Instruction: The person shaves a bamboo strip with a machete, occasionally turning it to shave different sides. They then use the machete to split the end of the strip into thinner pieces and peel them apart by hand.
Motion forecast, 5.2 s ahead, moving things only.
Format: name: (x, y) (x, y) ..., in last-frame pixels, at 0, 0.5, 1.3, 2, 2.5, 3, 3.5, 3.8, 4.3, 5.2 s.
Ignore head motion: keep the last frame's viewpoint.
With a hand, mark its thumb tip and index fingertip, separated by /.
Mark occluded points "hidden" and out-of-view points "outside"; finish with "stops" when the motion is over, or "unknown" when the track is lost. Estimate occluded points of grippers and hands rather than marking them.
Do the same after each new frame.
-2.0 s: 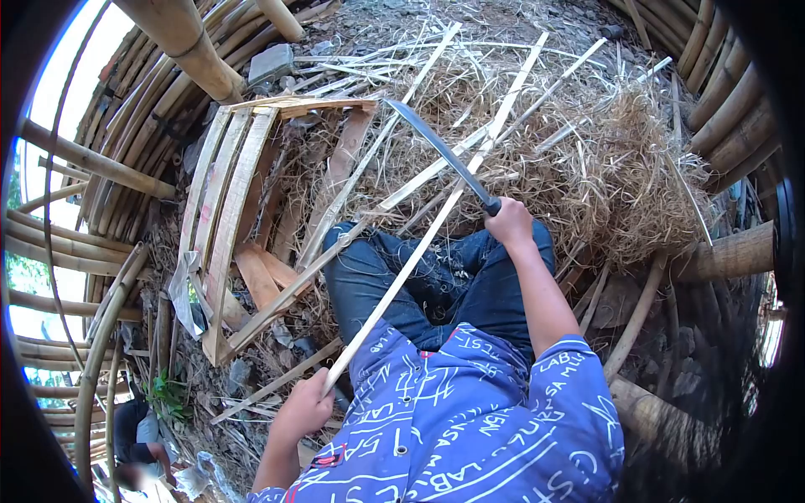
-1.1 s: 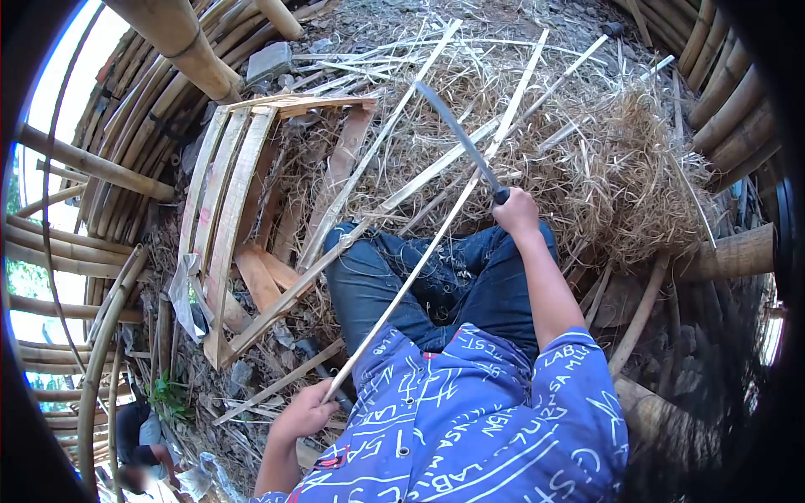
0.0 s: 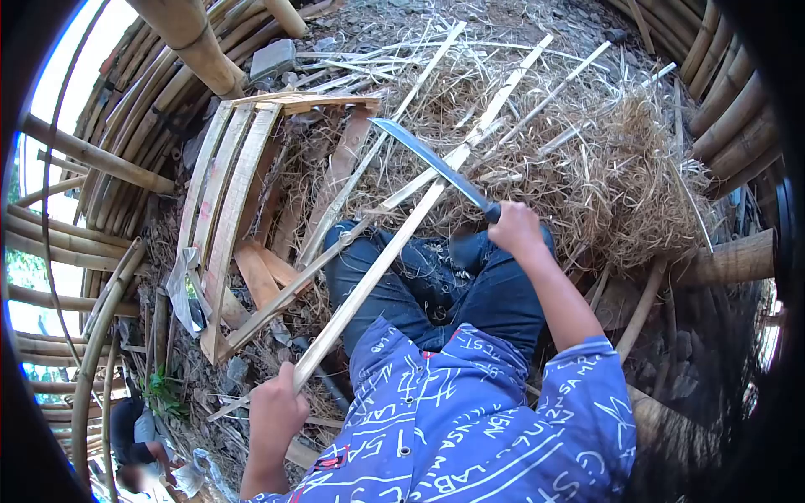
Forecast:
machete with dark handle: (445, 170) (417, 194) (431, 171) (447, 170) (344, 261) (337, 296) (343, 282) (308, 285) (306, 334) (529, 188)
long pale bamboo strip: (424, 206) (418, 212) (420, 212) (433, 224) (405, 231) (372, 260) (338, 265) (325, 295) (370, 282) (359, 297)
left hand: (295, 390)/(290, 380) (287, 393)/(283, 384) (282, 392)/(279, 381) (299, 396)/(300, 389) (301, 389)/(287, 379) (288, 392)/(273, 378) (261, 385)/(256, 375) (274, 386)/(264, 375) (316, 379)/(306, 372) (311, 387)/(295, 387)
right hand: (495, 220)/(502, 214) (479, 233)/(484, 224) (482, 213)/(486, 207) (493, 223)/(496, 222) (410, 314)/(419, 305) (409, 335)/(417, 321) (410, 334)/(422, 327) (378, 356)/(396, 348) (408, 352)/(414, 339) (549, 272)/(556, 277)

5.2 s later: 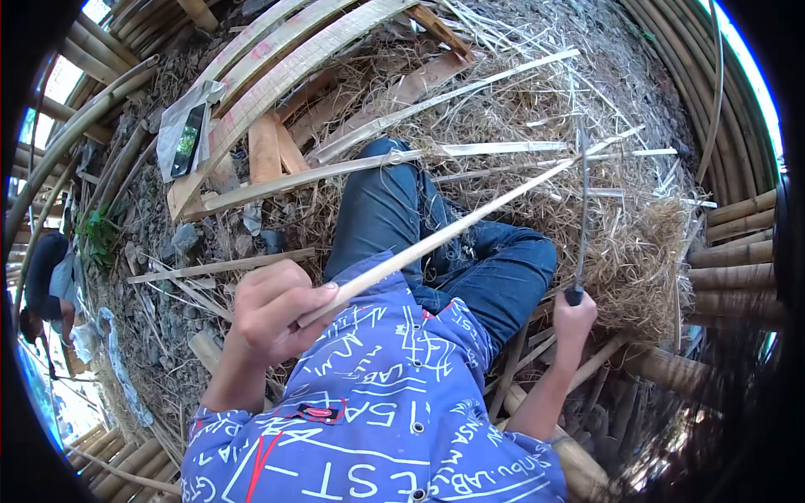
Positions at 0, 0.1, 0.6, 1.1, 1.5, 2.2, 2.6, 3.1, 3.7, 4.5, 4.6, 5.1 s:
machete with dark handle: (584, 214) (551, 237) (331, 233) (484, 185) (500, 178) (527, 185) (447, 179) (481, 177) (382, 218) (414, 179) (432, 169) (492, 134)
long pale bamboo strip: (472, 219) (470, 207) (476, 210) (455, 214) (481, 205) (469, 205) (484, 193) (478, 193) (489, 194) (486, 179) (483, 179) (476, 169)
left hand: (342, 297)/(327, 291) (344, 285)/(325, 278) (344, 288)/(328, 281) (325, 295)/(308, 286) (355, 285)/(340, 276) (334, 285)/(317, 278) (337, 278)/(320, 273) (333, 272)/(323, 272) (349, 287)/(331, 280) (332, 284)/(311, 277) (332, 280)/(310, 274) (315, 264)/(293, 254)
right hand: (563, 289)/(565, 297) (537, 289)/(541, 292) (444, 300)/(460, 287) (523, 280)/(533, 278) (501, 287)/(507, 288) (547, 267)/(553, 269) (486, 274)/(491, 266) (522, 257)/(531, 255) (472, 282)/(489, 269) (492, 243)/(504, 239) (504, 233)/(514, 230) (523, 222)/(532, 222)

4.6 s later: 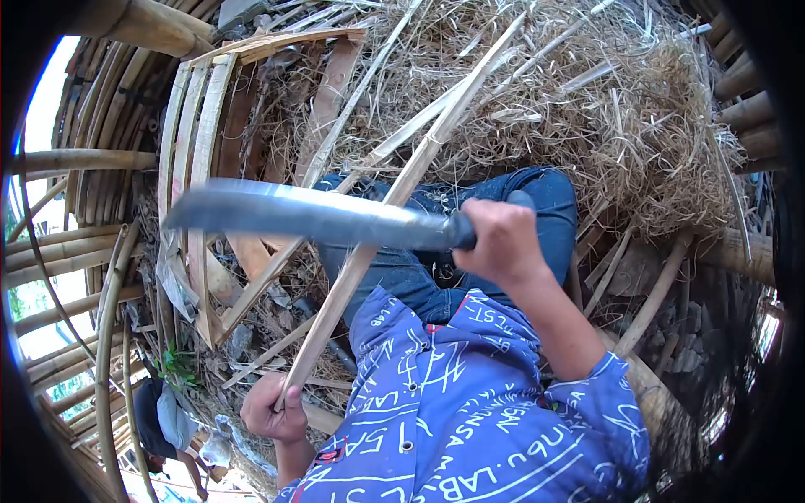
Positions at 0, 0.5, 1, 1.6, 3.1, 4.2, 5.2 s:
machete with dark handle: (337, 220) (383, 129) (330, 213) (549, 77) (373, 152) (322, 247) (395, 185)
long pale bamboo strip: (405, 184) (394, 175) (398, 182) (388, 204) (407, 203) (395, 224) (385, 194)
left hand: (295, 384)/(282, 382) (271, 383)/(258, 378) (280, 379)/(264, 376) (291, 384)/(266, 384) (297, 392)/(276, 396) (306, 391)/(284, 389) (292, 366)/(285, 350)
right hand: (461, 231)/(471, 222) (479, 204)/(491, 196) (467, 228)/(479, 216) (576, 172)/(582, 175) (469, 260)/(507, 248) (431, 307)/(477, 271) (469, 260)/(504, 252)

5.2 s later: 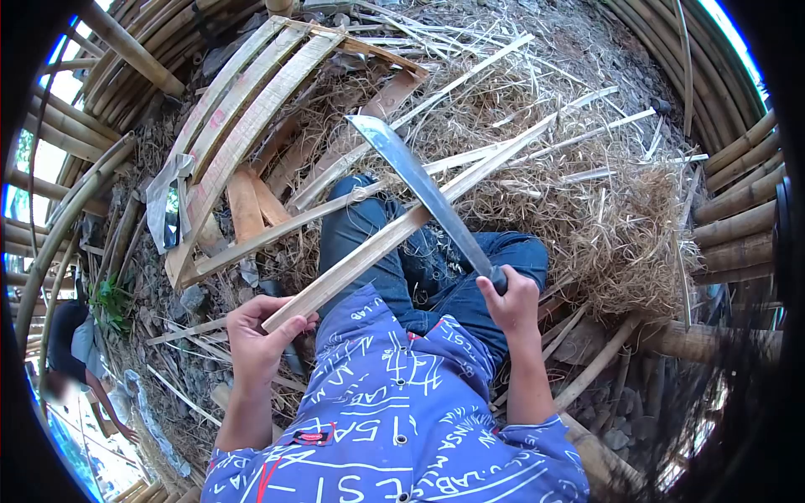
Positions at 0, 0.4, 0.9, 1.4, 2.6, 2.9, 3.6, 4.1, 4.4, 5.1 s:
machete with dark handle: (433, 199) (339, 256) (450, 209) (486, 171) (489, 164) (372, 212) (329, 254) (454, 170) (422, 167) (460, 136)
long pale bamboo strip: (447, 194) (470, 213) (466, 223) (455, 220) (444, 222) (418, 235) (463, 199) (488, 181) (487, 179) (483, 162)
left hand: (301, 313)/(297, 297) (324, 327)/(338, 318) (349, 341)/(351, 323) (324, 339)/(326, 319) (324, 333)/(325, 312) (313, 325)/(314, 303) (314, 321)/(315, 300) (311, 315)/(312, 293) (309, 316)/(311, 296) (303, 310)/(306, 289)
right hand: (474, 273)/(496, 279) (420, 304)/(449, 292) (495, 279)/(505, 277) (509, 252)/(518, 257) (499, 247)/(503, 250) (454, 271)/(462, 267) (427, 290)/(437, 280) (472, 264)/(476, 263) (478, 245)/(486, 241) (487, 214)/(493, 211)

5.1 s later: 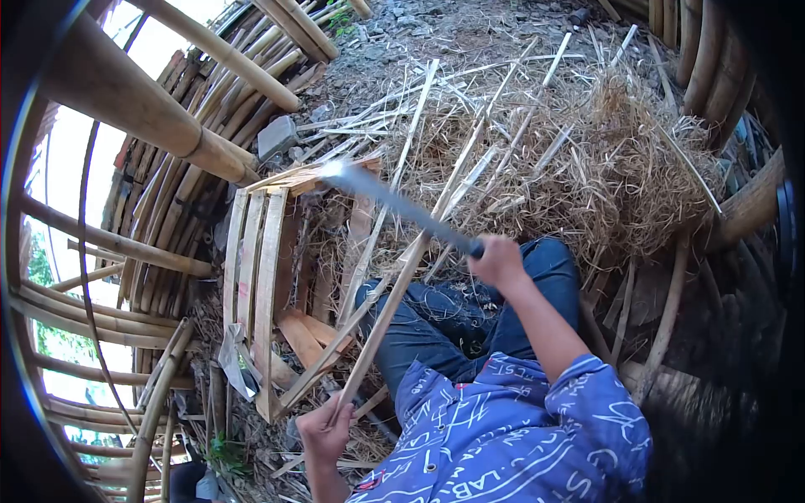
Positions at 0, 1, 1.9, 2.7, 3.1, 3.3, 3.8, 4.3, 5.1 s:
machete with dark handle: (409, 210) (392, 213) (468, 143) (425, 188) (465, 177) (406, 249) (370, 337) (462, 226) (460, 207)
long pale bamboo strip: (429, 224) (427, 206) (443, 204) (431, 207) (449, 222) (434, 229) (428, 263) (420, 287) (411, 290)
left hand: (347, 404)/(343, 388) (328, 395)/(325, 378) (352, 402)/(347, 388) (332, 398)/(327, 382) (351, 401)/(354, 394) (344, 396)/(348, 390) (362, 407)/(360, 395) (375, 415)/(376, 403) (370, 413)/(373, 400)
right hand: (470, 256)/(475, 249) (470, 243)/(474, 236) (510, 187)/(517, 184) (496, 220)/(503, 213) (496, 230)/(506, 225) (467, 301)/(476, 291) (455, 341)/(461, 331) (522, 263)/(530, 259) (515, 248)/(521, 247)

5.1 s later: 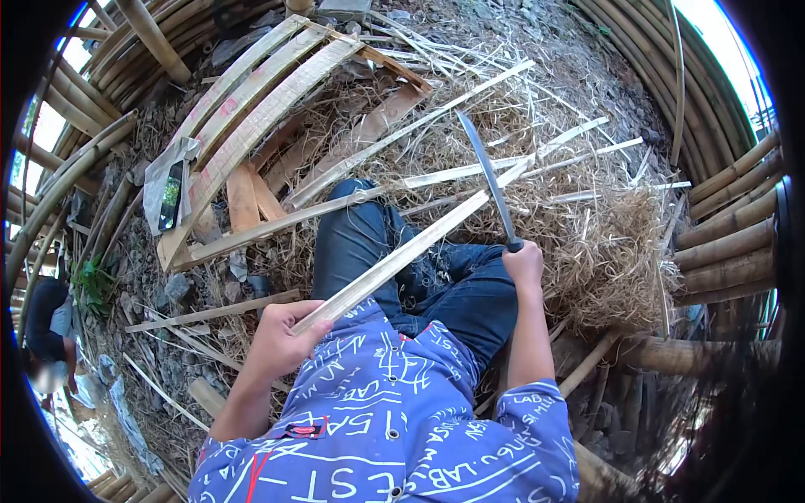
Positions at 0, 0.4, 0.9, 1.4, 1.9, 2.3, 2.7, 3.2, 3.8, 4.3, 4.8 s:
machete with dark handle: (491, 180) (389, 211) (435, 174) (499, 152) (517, 157) (345, 206) (305, 251) (328, 313) (402, 286) (335, 289) (361, 250)
long pale bamboo strip: (453, 218) (449, 208) (465, 192) (476, 183) (475, 184) (464, 186) (456, 219) (457, 255) (450, 251) (449, 247) (442, 240)
left hand: (329, 320)/(334, 306) (317, 307)/(319, 293) (314, 299)/(314, 287) (308, 288)/(309, 277) (308, 293)/(310, 281) (296, 284)/(300, 277) (301, 303)/(297, 339) (344, 339)/(338, 364) (344, 330)/(339, 354) (344, 330)/(340, 355) (332, 319)/(330, 343)
right hand: (510, 244)/(513, 247) (457, 255)/(465, 253) (475, 241)/(480, 237) (497, 217)/(498, 218) (507, 212)/(505, 215) (402, 277)/(409, 270) (390, 314)/(399, 304) (420, 352)/(428, 341) (470, 330)/(478, 327) (427, 325)/(436, 316) (436, 304)/(443, 299)

